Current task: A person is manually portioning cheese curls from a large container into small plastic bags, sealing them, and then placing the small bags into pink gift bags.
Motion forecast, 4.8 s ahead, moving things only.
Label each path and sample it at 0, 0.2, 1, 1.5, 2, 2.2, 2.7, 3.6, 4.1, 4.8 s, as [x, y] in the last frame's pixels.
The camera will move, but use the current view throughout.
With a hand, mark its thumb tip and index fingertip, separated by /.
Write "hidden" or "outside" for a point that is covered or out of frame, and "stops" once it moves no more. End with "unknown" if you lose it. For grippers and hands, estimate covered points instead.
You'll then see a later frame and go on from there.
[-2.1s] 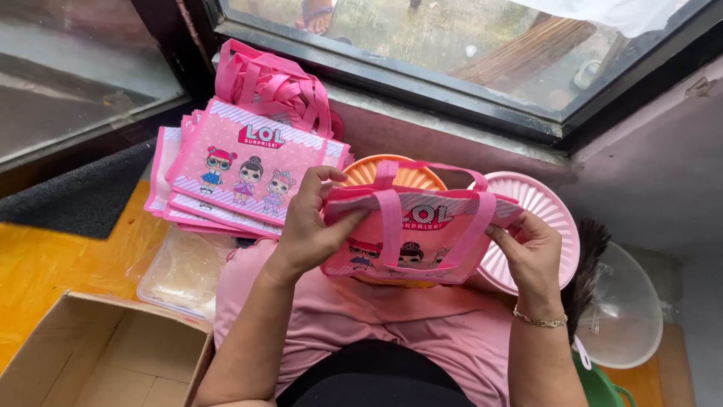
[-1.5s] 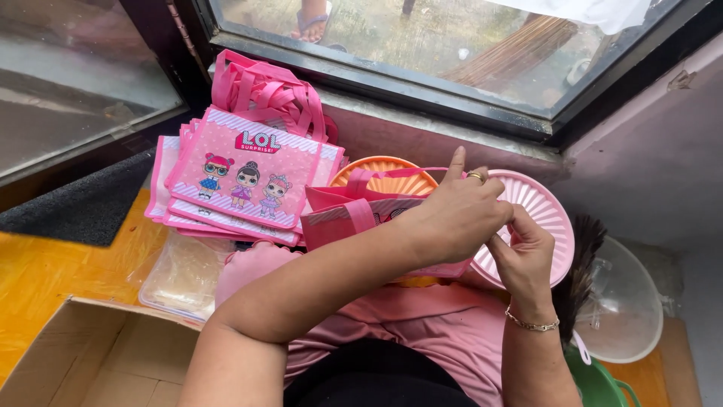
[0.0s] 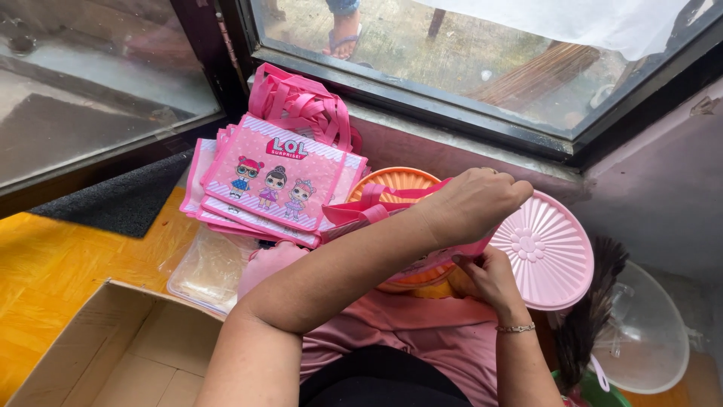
pink LOL Surprise gift bag: [395, 220] [396, 219] [396, 222] [395, 220] [397, 220] [392, 221] [397, 221] [396, 221] [393, 221] [433, 232]
left hand: [491, 207]/[508, 201] [491, 209]/[507, 203] [503, 218]/[521, 212] [502, 218]/[516, 208] [501, 202]/[502, 201] [502, 200]/[501, 200] [505, 209]/[504, 200] [505, 212]/[510, 206] [511, 215]/[513, 205] [323, 254]/[333, 159]
right hand: [454, 258]/[453, 257] [454, 261]/[454, 260] [469, 249]/[474, 223] [463, 254]/[459, 236] [451, 258]/[448, 241] [456, 245]/[454, 241] [456, 245]/[465, 225] [456, 244]/[460, 224] [453, 239]/[463, 230] [670, 403]/[674, 403]

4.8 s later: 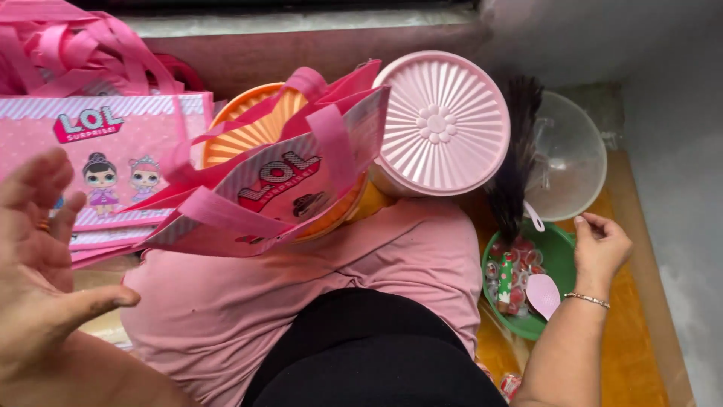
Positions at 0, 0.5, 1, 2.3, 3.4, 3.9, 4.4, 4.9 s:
pink LOL Surprise gift bag: [282, 187] [272, 197] [264, 188] [271, 194] [236, 169] [189, 163] [173, 163] [188, 163]
dark feather duster: [515, 164] [501, 155] [574, 144] [423, 117] [305, 83] [266, 142] [290, 164] [222, 197]
left hand: [126, 307]/[46, 164] [194, 255]/[166, 223] [186, 195]/[188, 225] [179, 286]/[163, 175] [203, 194]/[216, 158] [174, 206]/[172, 176] [150, 203]/[156, 181] [150, 205]/[140, 180]
right hand: [580, 218]/[582, 216] [488, 212]/[503, 214] [551, 199]/[549, 215] [427, 257]/[419, 244] [372, 233]/[376, 200] [354, 225]/[348, 191] [373, 236]/[364, 205] [362, 267]/[350, 234]

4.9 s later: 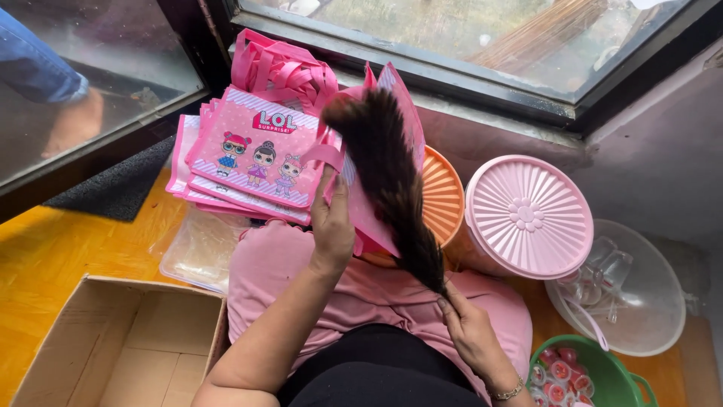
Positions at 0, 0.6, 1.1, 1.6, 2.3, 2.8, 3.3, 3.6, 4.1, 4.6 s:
pink LOL Surprise gift bag: [378, 164] [382, 168] [380, 178] [351, 119] [424, 184] [425, 179] [389, 214] [409, 178] [386, 172] [366, 161]
dark feather duster: [393, 192] [447, 201] [429, 219] [417, 242] [504, 227] [463, 271] [403, 160] [571, 150] [420, 184] [429, 173]
left hand: [338, 180]/[331, 164] [346, 175]/[279, 155] [383, 131]/[370, 135] [321, 86]/[338, 87] [420, 130]/[422, 139] [451, 247]/[391, 166] [460, 261]/[439, 198] [472, 262]/[393, 191] [402, 200]/[401, 175] [318, 174]/[325, 159]
right hand: [441, 303]/[439, 273] [455, 301]/[450, 277] [457, 327]/[455, 296] [507, 336]/[494, 293] [540, 313]/[540, 280] [473, 317]/[457, 308] [484, 322]/[489, 283] [533, 320]/[519, 322] [456, 335]/[439, 325] [448, 301]/[451, 267]

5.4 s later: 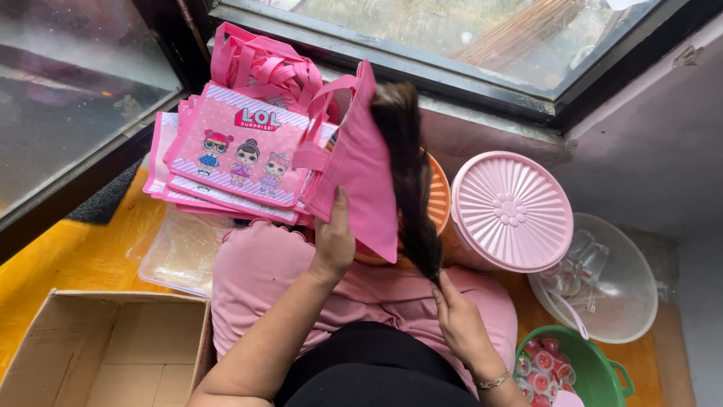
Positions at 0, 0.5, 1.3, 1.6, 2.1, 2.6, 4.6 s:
pink LOL Surprise gift bag: [359, 167] [345, 164] [278, 132] [274, 135] [373, 157] [382, 171] [348, 163]
dark feather duster: [409, 183] [406, 191] [396, 216] [475, 184] [467, 167] [386, 171] [423, 173]
left hand: [340, 188]/[335, 173] [325, 217]/[318, 192] [229, 156]/[235, 133] [230, 156]/[240, 130] [330, 181]/[337, 168] [361, 187]/[362, 170] [304, 163]/[318, 149]
right hand: [435, 292]/[434, 265] [436, 295]/[434, 265] [455, 319]/[449, 283] [501, 288]/[505, 259] [466, 311]/[459, 310] [435, 308]/[434, 278] [449, 277]/[446, 249]

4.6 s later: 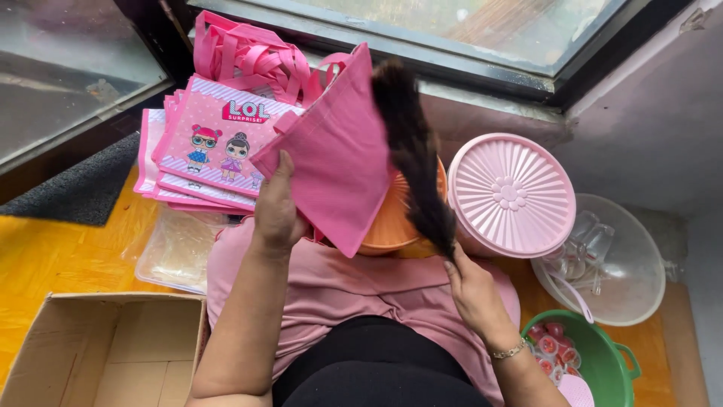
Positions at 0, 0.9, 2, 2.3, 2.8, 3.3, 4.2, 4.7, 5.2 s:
pink LOL Surprise gift bag: [337, 153] [344, 167] [206, 131] [267, 128] [367, 159] [358, 161] [400, 131] [398, 149] [373, 120]
dark feather duster: [416, 158] [421, 182] [371, 223] [493, 163] [504, 185] [492, 168] [532, 193] [447, 193] [371, 167]
left hand: [290, 154]/[304, 139] [330, 184]/[325, 171] [149, 175]/[165, 151] [205, 161]/[221, 134] [311, 152]/[325, 148] [304, 162]/[303, 154] [384, 99]/[396, 108] [397, 117]/[408, 116] [408, 226]/[405, 223]
right hand: [446, 264]/[442, 236] [446, 314]/[444, 290] [448, 311]/[441, 271] [507, 277]/[513, 248] [496, 286]/[502, 265] [499, 284]/[507, 263] [535, 320]/[537, 304] [486, 328]/[480, 310] [479, 316]/[478, 282]

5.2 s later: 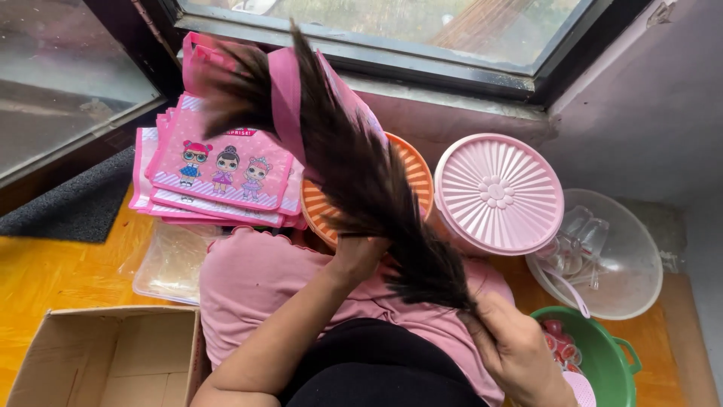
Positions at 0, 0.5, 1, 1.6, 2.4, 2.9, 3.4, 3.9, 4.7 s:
pink LOL Surprise gift bag: [350, 130] [370, 152] [365, 156] [350, 151] [337, 165] [338, 161] [331, 159] [332, 163] [342, 166]
dark feather duster: [350, 175] [427, 174] [531, 131] [389, 164] [364, 158] [377, 169] [393, 164] [401, 167] [656, 178]
left hand: [390, 231]/[388, 228] [418, 192]/[347, 127] [310, 122]/[300, 122] [409, 194]/[359, 156] [336, 200]/[319, 176] [328, 198]/[321, 178] [303, 182]/[309, 175] [312, 194]/[305, 177] [357, 222]/[339, 197]
right hand: [462, 317]/[460, 283] [488, 307]/[489, 278] [532, 288]/[534, 273] [428, 283]/[424, 247] [397, 282]/[392, 249] [400, 286]/[397, 251] [419, 281]/[418, 246] [425, 276]/[426, 243] [567, 285]/[566, 282]

